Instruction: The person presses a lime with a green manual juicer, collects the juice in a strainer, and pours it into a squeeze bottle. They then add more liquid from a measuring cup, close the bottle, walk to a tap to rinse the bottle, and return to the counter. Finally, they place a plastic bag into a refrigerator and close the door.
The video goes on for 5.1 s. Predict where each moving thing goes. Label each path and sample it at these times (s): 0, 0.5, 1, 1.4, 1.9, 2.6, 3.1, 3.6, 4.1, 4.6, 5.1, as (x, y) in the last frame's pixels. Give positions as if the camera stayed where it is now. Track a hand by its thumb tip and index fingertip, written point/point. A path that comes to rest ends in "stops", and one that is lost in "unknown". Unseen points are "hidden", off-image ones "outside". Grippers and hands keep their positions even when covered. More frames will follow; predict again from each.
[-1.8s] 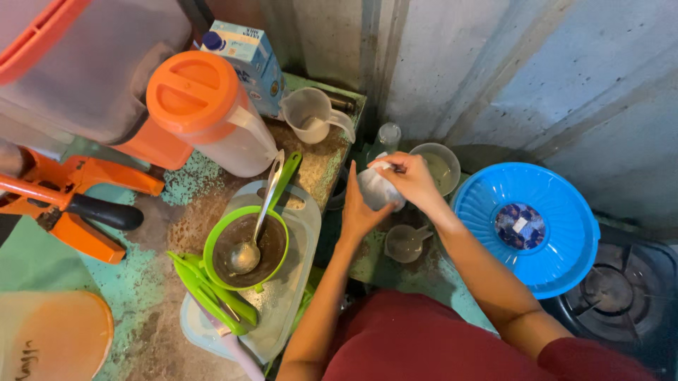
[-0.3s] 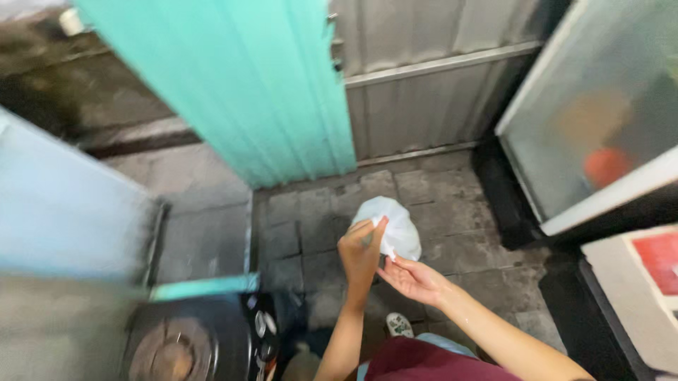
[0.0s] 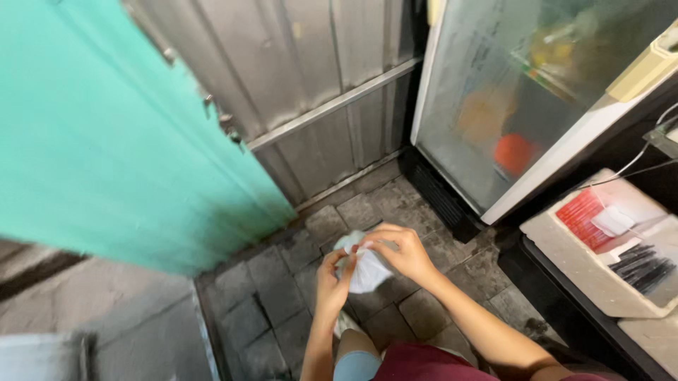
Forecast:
small white plastic bag: (363, 265) (314, 145) (349, 89) (357, 35) (329, 21) (338, 85) (344, 100) (353, 115) (375, 140) (373, 109) (405, 126)
glass refrigerator door: (530, 101) (530, 101) (530, 101) (553, 97) (531, 113) (485, 308) stops
left hand: (353, 258)/(355, 255) (342, 181)/(335, 177) (366, 123)/(362, 117) (368, 80)/(368, 75) (345, 66)/(345, 63) (338, 137)/(347, 134) (347, 147)/(357, 141) (366, 157)/(370, 150) (379, 191)/(384, 186) (398, 144)/(401, 137) (414, 139)/(427, 132)
right hand: (371, 246)/(367, 241) (357, 173)/(354, 170) (423, 46)/(440, 17) (449, 22)/(459, 16) (366, 63)/(366, 47) (350, 139)/(351, 132) (355, 164)/(360, 158) (367, 179)/(374, 175) (372, 199)/(386, 194) (403, 168)/(411, 160) (429, 165)/(433, 163)

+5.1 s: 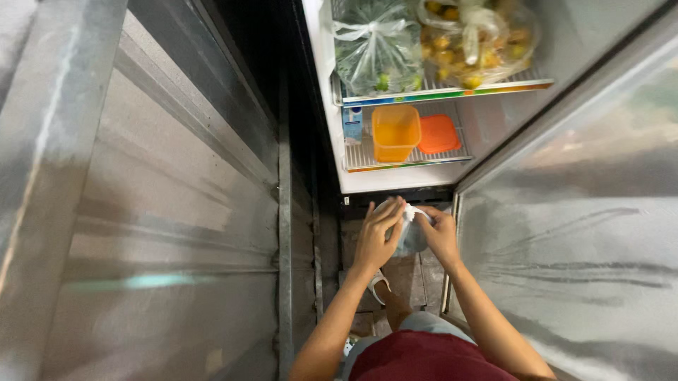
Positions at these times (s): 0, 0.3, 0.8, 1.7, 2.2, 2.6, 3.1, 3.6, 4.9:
small white plastic bag: (409, 233) (383, 215) (367, 169) (373, 176) (373, 176) (373, 176) (373, 176) (369, 164) hidden
glass refrigerator door: (577, 238) (577, 238) (577, 238) (577, 238) (577, 238) (577, 238) (577, 238) (577, 238) (534, 92)
left hand: (401, 221)/(402, 202) (376, 240)/(373, 234) (359, 254)/(359, 254) (373, 276)/(380, 271) (366, 296)/(374, 289) (340, 291)/(350, 284) (356, 196)/(359, 190) (361, 219)/(365, 217) (354, 254)/(348, 228)
right hand: (418, 215)/(414, 209) (397, 209)/(400, 207) (374, 168)/(376, 158) (418, 285)/(414, 283) (452, 290)/(444, 287) (451, 288)/(441, 285) (374, 186)/(381, 184) (367, 170)/(375, 161) (380, 260)/(380, 240)

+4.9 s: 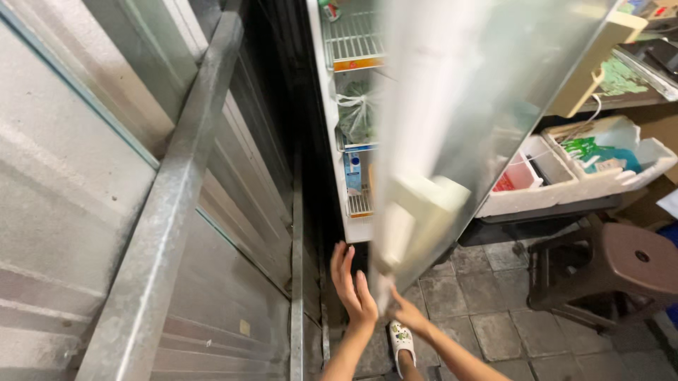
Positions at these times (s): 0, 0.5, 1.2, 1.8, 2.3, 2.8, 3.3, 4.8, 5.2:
glass refrigerator door: (477, 127) (366, 77) hidden hidden hidden hidden hidden hidden hidden
left hand: (360, 272)/(353, 250) (340, 194)/(327, 174) outside outside outside outside outside outside outside
right hand: (386, 304)/(384, 286) (401, 309)/(391, 297) outside outside outside outside outside outside outside

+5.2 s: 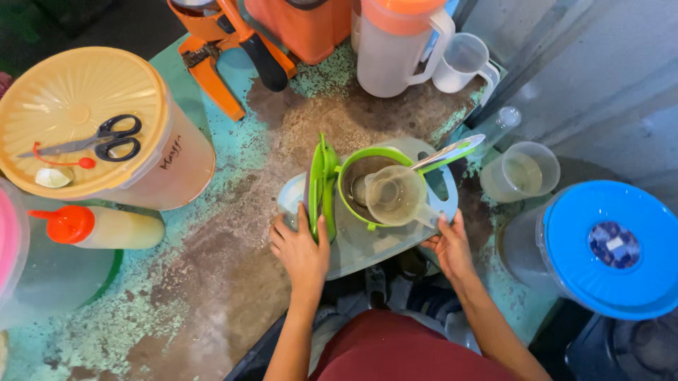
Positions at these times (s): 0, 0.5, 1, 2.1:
light blue cutting board: (371, 214) (377, 242) (409, 290) outside
green strainer: (377, 186) (396, 217) (443, 277) outside
green manual citrus juicer: (323, 188) (339, 203) (389, 237) outside
metal spoon: (422, 165) (446, 213) (503, 298) outside
knife with lilac handle: (308, 196) (317, 216) (359, 238) outside
small clear measuring cup: (396, 195) (408, 222) (450, 279) outside
left hand: (321, 220)/(300, 205) (312, 217)/(300, 199) (348, 233)/(347, 210) outside/(598, 374)
right hand: (442, 217)/(439, 205) (451, 264)/(453, 251) (475, 338)/(479, 324) outside

